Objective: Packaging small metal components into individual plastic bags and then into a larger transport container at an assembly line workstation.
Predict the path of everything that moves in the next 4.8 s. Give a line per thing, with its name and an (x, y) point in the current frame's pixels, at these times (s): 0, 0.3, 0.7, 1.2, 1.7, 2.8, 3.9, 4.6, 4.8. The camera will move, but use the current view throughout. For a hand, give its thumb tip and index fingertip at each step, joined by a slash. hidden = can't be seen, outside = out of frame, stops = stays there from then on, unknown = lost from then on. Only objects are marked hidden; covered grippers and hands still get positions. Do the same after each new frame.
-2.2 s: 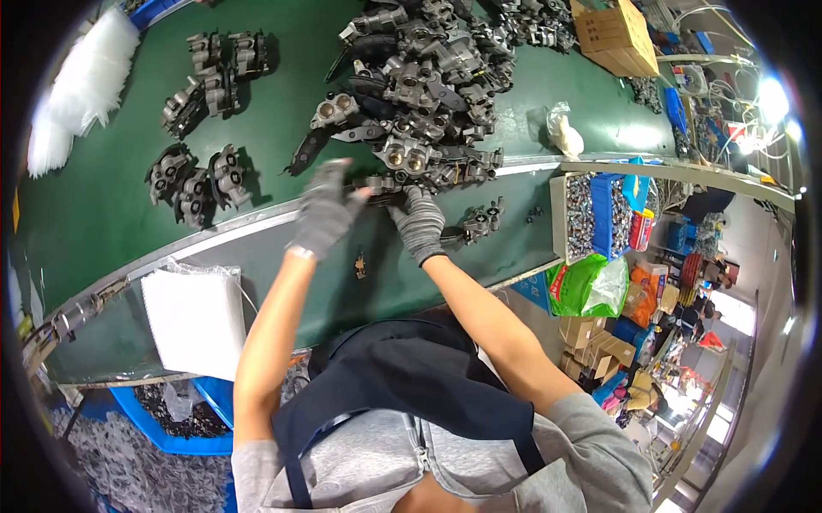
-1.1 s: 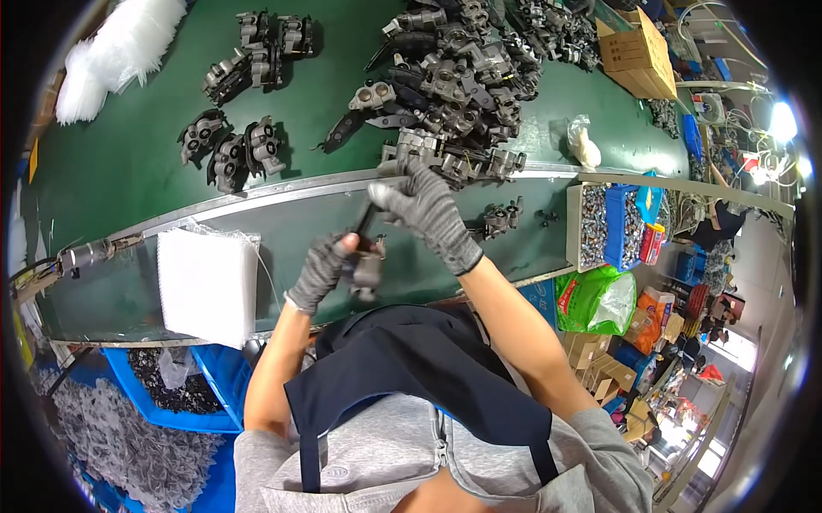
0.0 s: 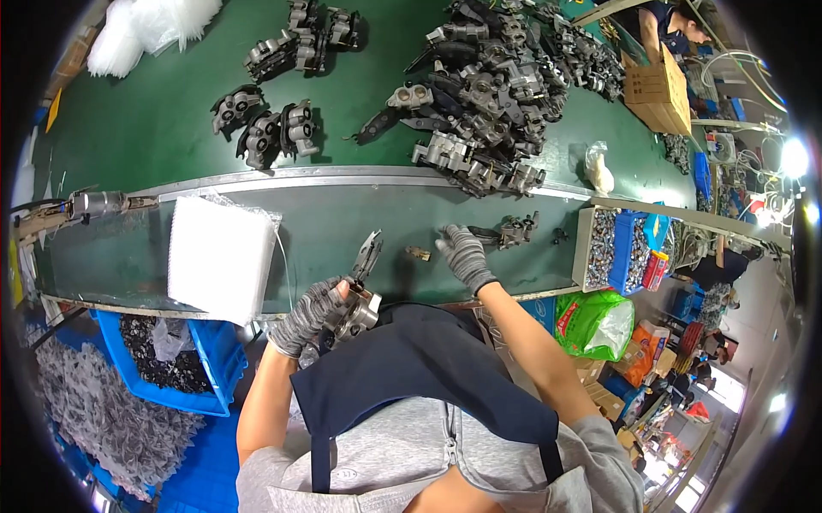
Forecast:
metal brake caliper: (357, 305) (364, 306) (375, 317) (374, 320) (376, 325) (377, 328) (360, 332) (368, 325) (367, 324)
left hand: (350, 281)/(360, 299) (352, 284)/(358, 288) (359, 267)/(383, 295) (360, 272)/(384, 296) (371, 327)/(380, 297) (364, 328)/(364, 302) (358, 337)/(373, 312) (352, 352)/(369, 307) (359, 365)/(368, 302)
right hand: (430, 243)/(433, 231) (421, 252)/(431, 243) (395, 307)/(392, 294) (383, 301)/(383, 269) (375, 308)/(377, 279) (423, 274)/(430, 239) (381, 355)/(358, 343) (377, 341)/(370, 293) (375, 339)/(371, 296)

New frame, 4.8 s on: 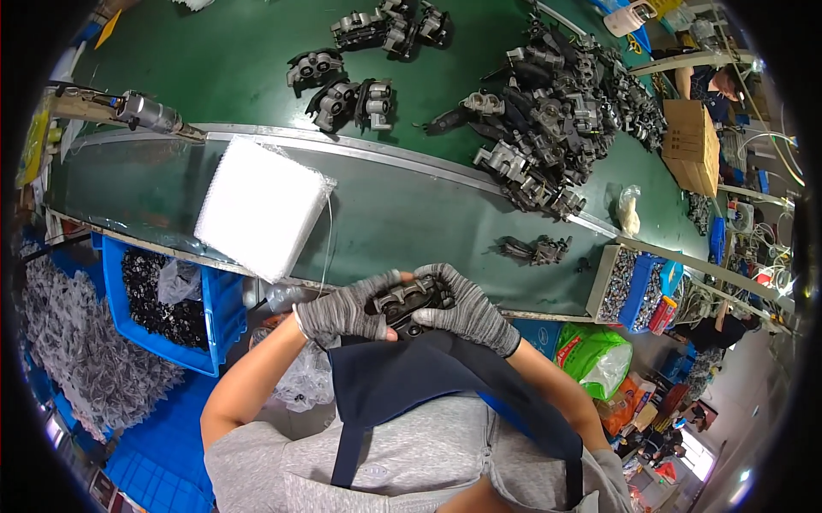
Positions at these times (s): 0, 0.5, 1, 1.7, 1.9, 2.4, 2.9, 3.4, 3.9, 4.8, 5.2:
metal brake caliper: (411, 303) (409, 305) (414, 289) (406, 132) (402, 52) (395, 168) (371, 240) (285, 245) (299, 220) (400, 272) (400, 272)
bubble wrap bag: hidden hidden hidden hidden hidden hidden (258, 201) (252, 210) (267, 209) (404, 274) (404, 274)
left hand: (397, 340)/(415, 282) (397, 338)/(398, 275) (413, 307)/(423, 260) (405, 143)/(399, 116) (407, 58)/(397, 50) (402, 178)/(388, 170) (299, 239)/(280, 221) (265, 221)/(264, 218) (326, 269)/(325, 264) (312, 234)/(288, 219) (277, 233)/(274, 221)
right hand: (417, 319)/(420, 277) (415, 319)/(420, 279) (413, 315)/(417, 276) (473, 279)/(478, 262) (460, 290)/(465, 274) (395, 203)/(424, 162) (382, 230)/(366, 218) (290, 235)/(268, 238) (307, 219)/(291, 204) (365, 110)/(398, 78) (382, 115)/(390, 96)

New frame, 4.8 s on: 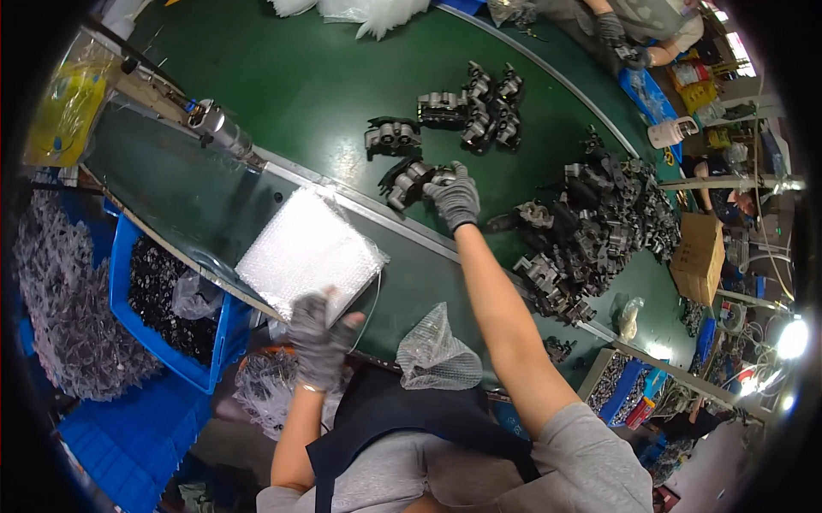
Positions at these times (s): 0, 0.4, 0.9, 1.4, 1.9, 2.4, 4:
metal brake caliper: (444, 183) (446, 207) (333, 322) (432, 302) (412, 339) (412, 339) hidden
metal brake caliper: (405, 183) (405, 183) (405, 183) (405, 183) (406, 187) (423, 211) (452, 269)
bubble wrap bag: (311, 254) (310, 261) (291, 280) (424, 285) (415, 329) (402, 355) (402, 355)
bubble wrap bag: hidden hidden hidden hidden (312, 259) (311, 259) (462, 279)
left hand: (365, 315)/(342, 293) (318, 294)/(317, 280) (286, 284)/(285, 279) (435, 317)/(436, 308) (414, 350)/(413, 342) (329, 301)/(318, 276) (442, 300)/(435, 300)
right hand: (424, 191)/(460, 166) (441, 203)/(449, 182) (348, 302)/(317, 274) (441, 296)/(441, 282) (420, 186)/(399, 157) (416, 222)/(423, 182) (425, 274)/(433, 269)

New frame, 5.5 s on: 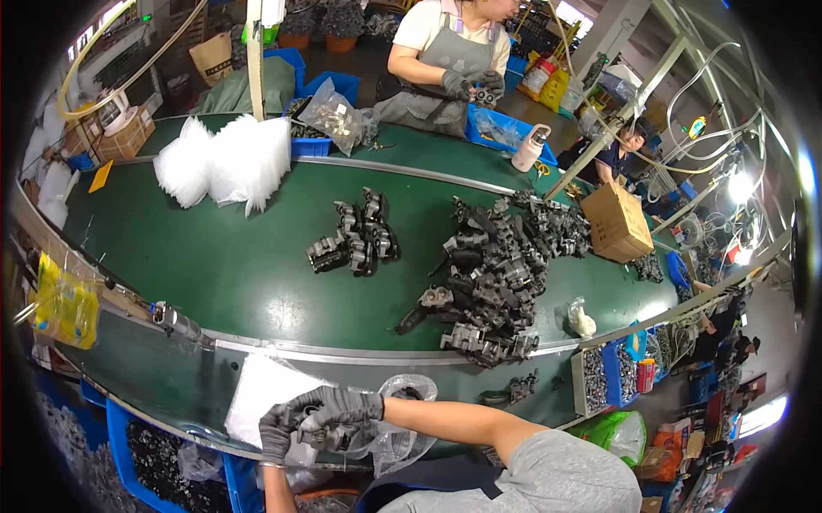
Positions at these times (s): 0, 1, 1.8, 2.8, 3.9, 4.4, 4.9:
metal brake caliper: (327, 426) (348, 429) (385, 368) hidden hidden (365, 368) (365, 368)
metal brake caliper: (361, 254) (361, 254) (361, 254) (345, 364) (430, 404) (447, 379) (441, 369)
bubble wrap bag: (283, 404) (299, 394) (379, 365) (371, 351) stops
bubble wrap bag: hidden hidden (281, 402) (283, 399) (377, 383) (438, 374) (439, 374)
left hand: (283, 409)/(283, 411) (321, 428)/(316, 423) (367, 376)/(362, 375) (309, 409)/(302, 410) (429, 422)/(430, 417) (423, 383)/(423, 379) (330, 427)/(317, 412)
right hand: (305, 420)/(285, 404) (331, 414)/(324, 414) (372, 375)/(374, 369) (365, 377)/(343, 346) (427, 379)/(422, 386) (423, 375)/(426, 368) (427, 391)/(421, 369)

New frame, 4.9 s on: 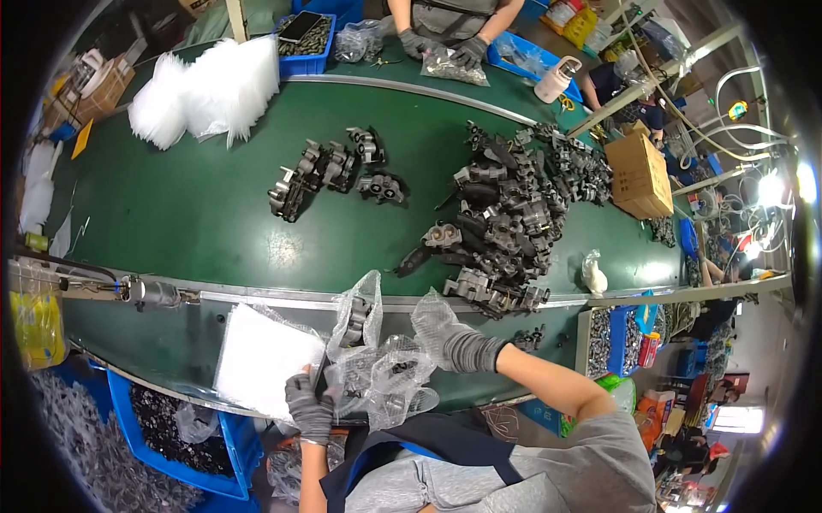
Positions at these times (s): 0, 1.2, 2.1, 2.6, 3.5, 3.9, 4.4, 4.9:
metal brake caliper: (381, 187) (305, 402) (368, 289) (393, 328) hidden hidden hidden hidden
metal brake caliper: (366, 145) (366, 145) (366, 145) (366, 145) (398, 200) (303, 407) (295, 378) (328, 270)
bubble wrap bag: (270, 360) (259, 365) (349, 271) (389, 314) (390, 311) (390, 311) (390, 311) hidden
bubble wrap bag: hidden hidden (271, 358) (271, 358) (266, 354) (260, 360) (262, 373) (321, 270)
left hand: (319, 386)/(304, 371) (284, 369)/(279, 363) (350, 312)/(348, 303) (380, 335)/(376, 333) (300, 385)/(295, 378) (276, 380)/(276, 378) (285, 412)/(284, 405) (294, 304)/(284, 295)
right hand: (422, 349)/(417, 323) (307, 406)/(282, 375) (349, 301)/(346, 290) (388, 340)/(393, 330) (389, 191)/(385, 183) (299, 394)/(286, 387) (291, 367)/(287, 370) (314, 273)/(321, 272)

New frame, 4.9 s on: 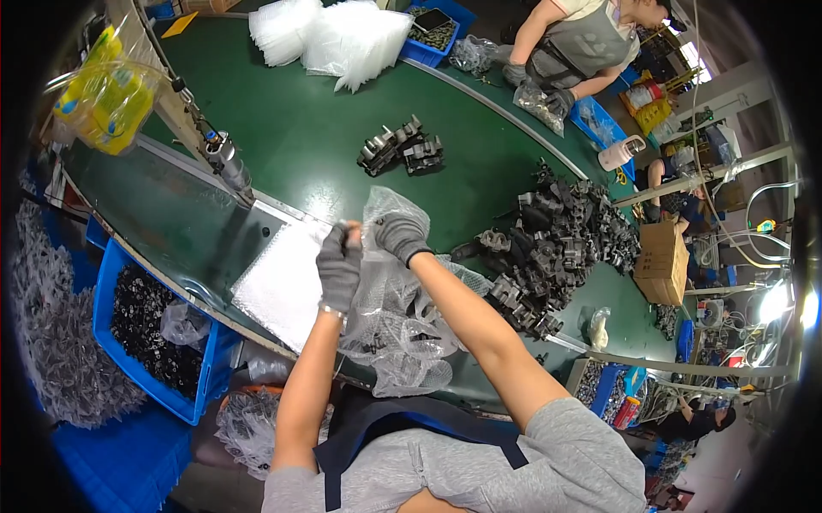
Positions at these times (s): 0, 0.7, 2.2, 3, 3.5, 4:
metal brake caliper: (389, 228) (407, 245) (420, 243) (420, 243) (420, 243) hidden
metal brake caliper: (423, 155) (423, 155) (416, 185) (378, 355) (390, 315) (367, 232)
bubble wrap bag: (392, 221) (403, 240) (417, 241) (417, 241) (417, 241) hidden
bubble wrap bag: hidden (291, 287) (299, 287) (309, 291) (347, 296) (367, 227)
left hand: (367, 234)/(357, 226) (259, 317)/(256, 317) (314, 330)/(307, 310) (320, 310)/(321, 305) (369, 334)/(367, 328) (348, 235)/(346, 236)
right hand: (377, 225)/(381, 228) (389, 250)/(389, 231) (410, 174)/(411, 169) (364, 355)/(340, 311) (398, 293)/(395, 301) (344, 221)/(364, 212)

